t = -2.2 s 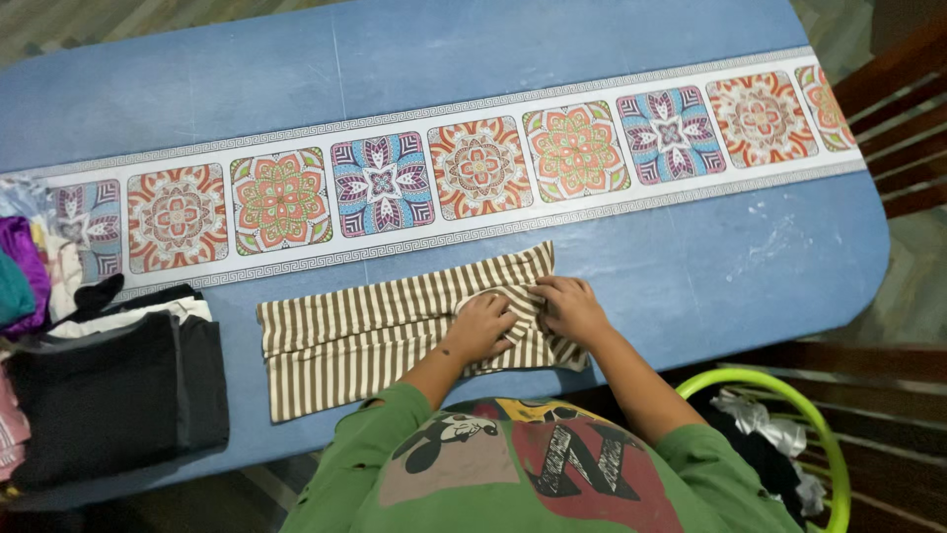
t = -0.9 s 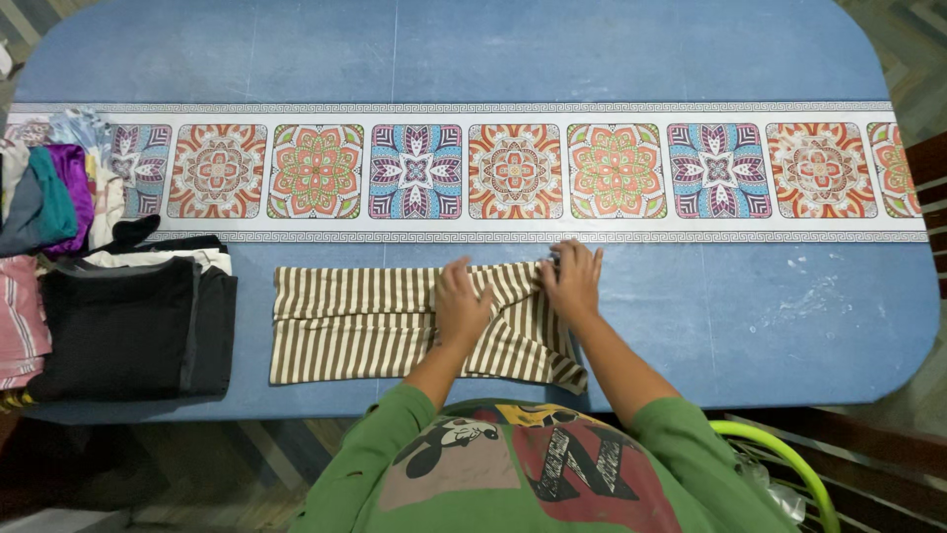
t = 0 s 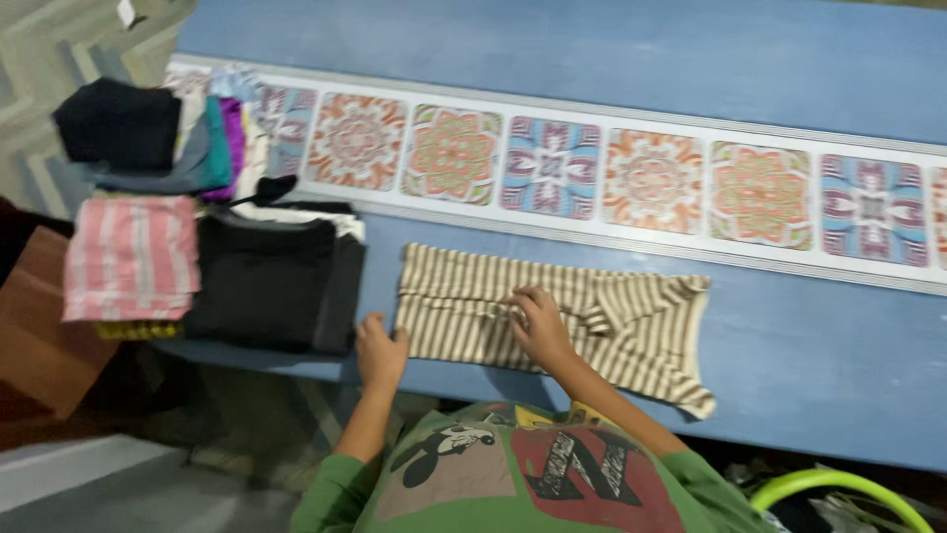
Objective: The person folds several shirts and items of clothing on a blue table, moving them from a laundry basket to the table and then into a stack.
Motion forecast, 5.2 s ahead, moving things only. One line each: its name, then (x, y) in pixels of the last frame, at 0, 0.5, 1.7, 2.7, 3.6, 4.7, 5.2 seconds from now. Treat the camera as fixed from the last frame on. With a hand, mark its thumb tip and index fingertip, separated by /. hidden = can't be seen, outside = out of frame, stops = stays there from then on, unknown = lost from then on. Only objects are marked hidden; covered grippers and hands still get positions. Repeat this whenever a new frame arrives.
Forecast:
brown and cream striped shirt: (553, 318) (547, 320) (594, 327) (603, 329) (512, 330) (478, 331) (479, 321)
left hand: (402, 328)/(379, 314) (397, 331)/(384, 317) (521, 371)/(526, 345) (523, 331)/(503, 302) (442, 331)/(433, 302) (439, 314)/(420, 297) (474, 306)/(470, 282)
right hand: (512, 315)/(508, 301) (401, 290)/(417, 265) (588, 312)/(596, 307) (533, 349)/(563, 315) (483, 288)/(505, 264) (523, 341)/(534, 323) (520, 320)/(510, 319)

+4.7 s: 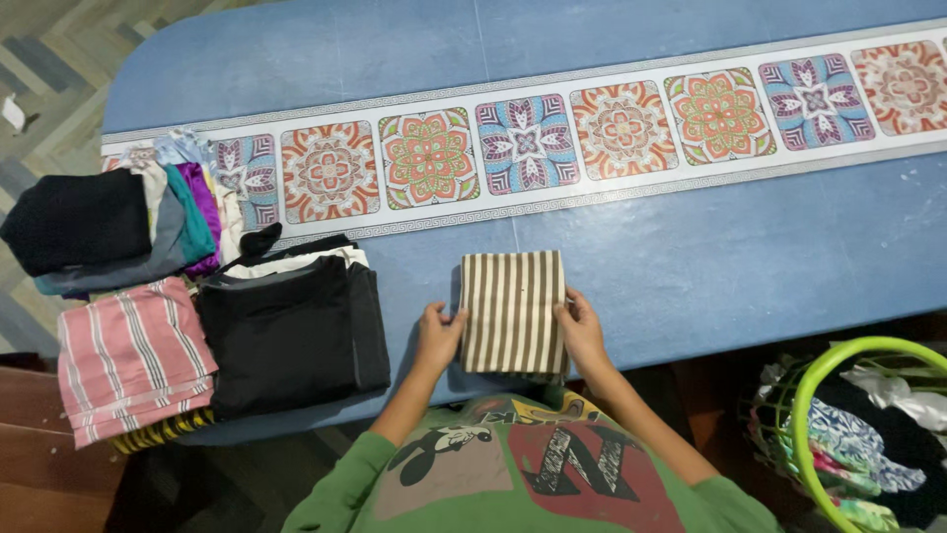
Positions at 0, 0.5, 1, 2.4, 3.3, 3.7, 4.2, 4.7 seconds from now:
brown and cream striped shirt: (512, 312) (515, 299) (519, 304) (372, 302) (320, 325) (295, 333) (274, 315) (274, 315)
left hand: (464, 311)/(439, 302) (503, 289)/(491, 268) (537, 364)/(539, 329) (265, 331)/(263, 324) (282, 370)/(267, 320) (264, 368)/(250, 332) (571, 446)/(581, 418) (763, 482)/(765, 471)
right hand: (555, 309)/(558, 290) (549, 289)/(534, 293) (569, 294)/(569, 286) (383, 294)/(383, 276) (284, 343)/(284, 304) (322, 371)/(321, 332) (599, 485)/(611, 458) outside

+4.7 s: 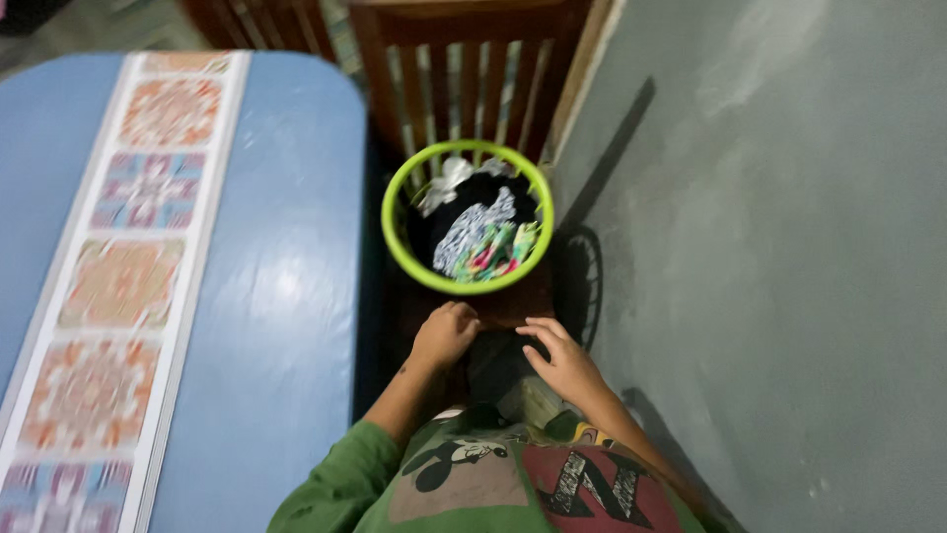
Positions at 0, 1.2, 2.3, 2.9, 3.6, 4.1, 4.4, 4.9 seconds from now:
green floral shorts: (497, 253) (464, 145) (185, 392) (203, 404) (183, 397) (101, 389) (232, 404) (253, 413)
left hand: (475, 326)/(472, 319) (461, 166)/(454, 154) outside/(13, 490) (33, 506)/(60, 491) (121, 426)/(116, 385) (87, 464)/(59, 447) (262, 460)/(249, 457) (234, 469)/(201, 506)
right hand: (527, 348)/(521, 330) (481, 161)/(475, 164) (215, 285)/(209, 292) (152, 301)/(151, 308) (160, 359)/(114, 359) (159, 329)/(128, 331) (291, 358)/(276, 359) (217, 374)/(199, 345)

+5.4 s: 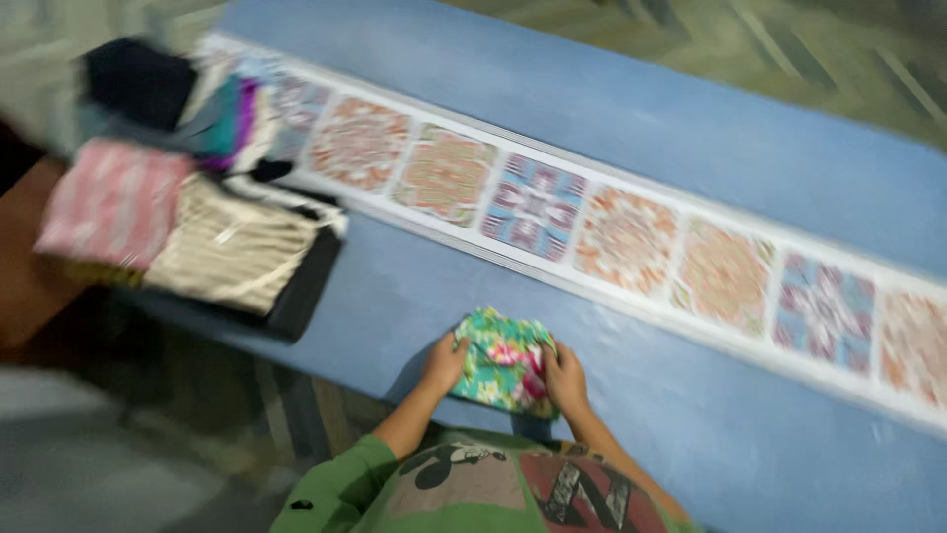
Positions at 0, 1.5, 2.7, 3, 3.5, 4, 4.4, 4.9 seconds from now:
green floral shorts: (505, 363) (207, 230) (187, 225) (152, 220) (123, 197) stops
left hand: (470, 336)/(461, 337) (47, 188)/(77, 192) (94, 227)/(98, 179) (69, 205)/(72, 164) (214, 397)/(238, 380) outside outside outside
right hand: (546, 346)/(548, 343) (163, 182)/(173, 180) (110, 200)/(126, 164) (91, 225)/(101, 190) (204, 434)/(225, 417) outside outside outside

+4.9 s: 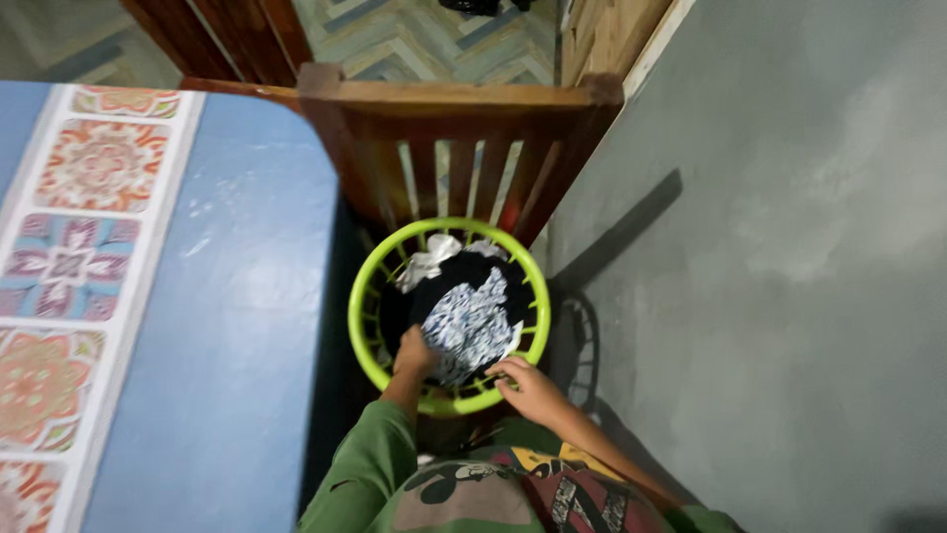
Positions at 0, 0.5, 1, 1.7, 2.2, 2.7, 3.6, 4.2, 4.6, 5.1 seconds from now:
blue and white patterned garment: (468, 326) (465, 310) (451, 299) (241, 515) outside outside outside outside outside outside
left hand: (438, 353)/(421, 331) (430, 309)/(428, 310) (468, 323)/(466, 318) outside outside outside outside outside outside outside
right hand: (496, 382)/(489, 373) (497, 330)/(490, 325) (488, 296)/(477, 290) (268, 409)/(265, 410) outside (36, 430)/(22, 441) outside (225, 446)/(207, 439) (151, 393)/(127, 393) outside

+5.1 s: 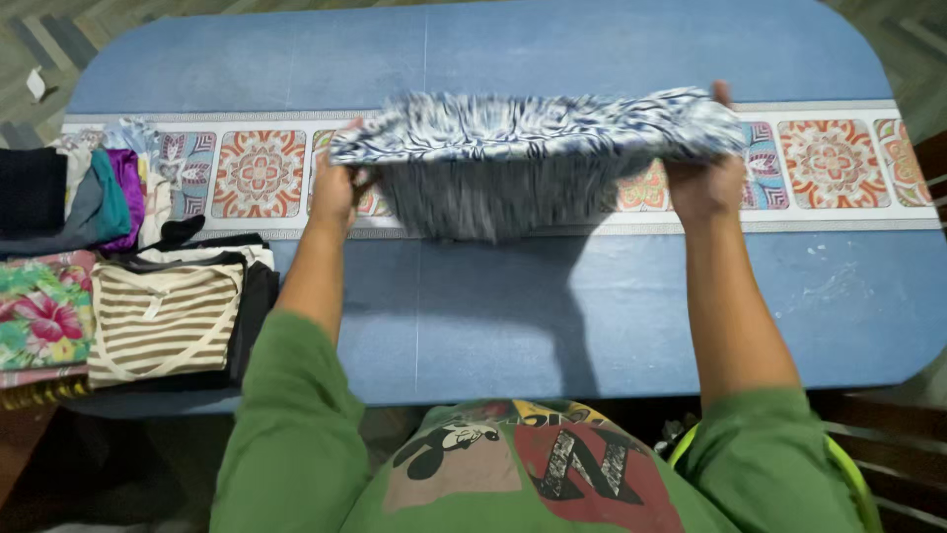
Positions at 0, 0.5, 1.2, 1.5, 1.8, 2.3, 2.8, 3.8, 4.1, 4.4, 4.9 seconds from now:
blue and white patterned garment: (518, 160) (504, 228) (492, 271) (455, 271) (469, 298) (486, 311) (505, 318) (507, 327) (501, 234) (504, 161) (497, 247)
left hand: (340, 149)/(347, 129) (358, 337)/(372, 303) (418, 352)/(399, 290) (546, 329)/(550, 311) (502, 264)/(525, 273) (383, 271)/(386, 293) (396, 309)/(399, 299) (316, 277)/(322, 280) (269, 160)/(269, 171) (248, 203)/(250, 209) (355, 329)/(349, 332)
right hand: (724, 115)/(705, 94) (651, 332)/(631, 304) (624, 325)/(613, 317) (549, 273)/(531, 270) (542, 344)/(545, 291) (616, 275)/(610, 286) (606, 266)/(588, 282) (691, 257)/(687, 259) (754, 117)/(754, 127) (783, 189)/(789, 189) (649, 320)/(658, 318)

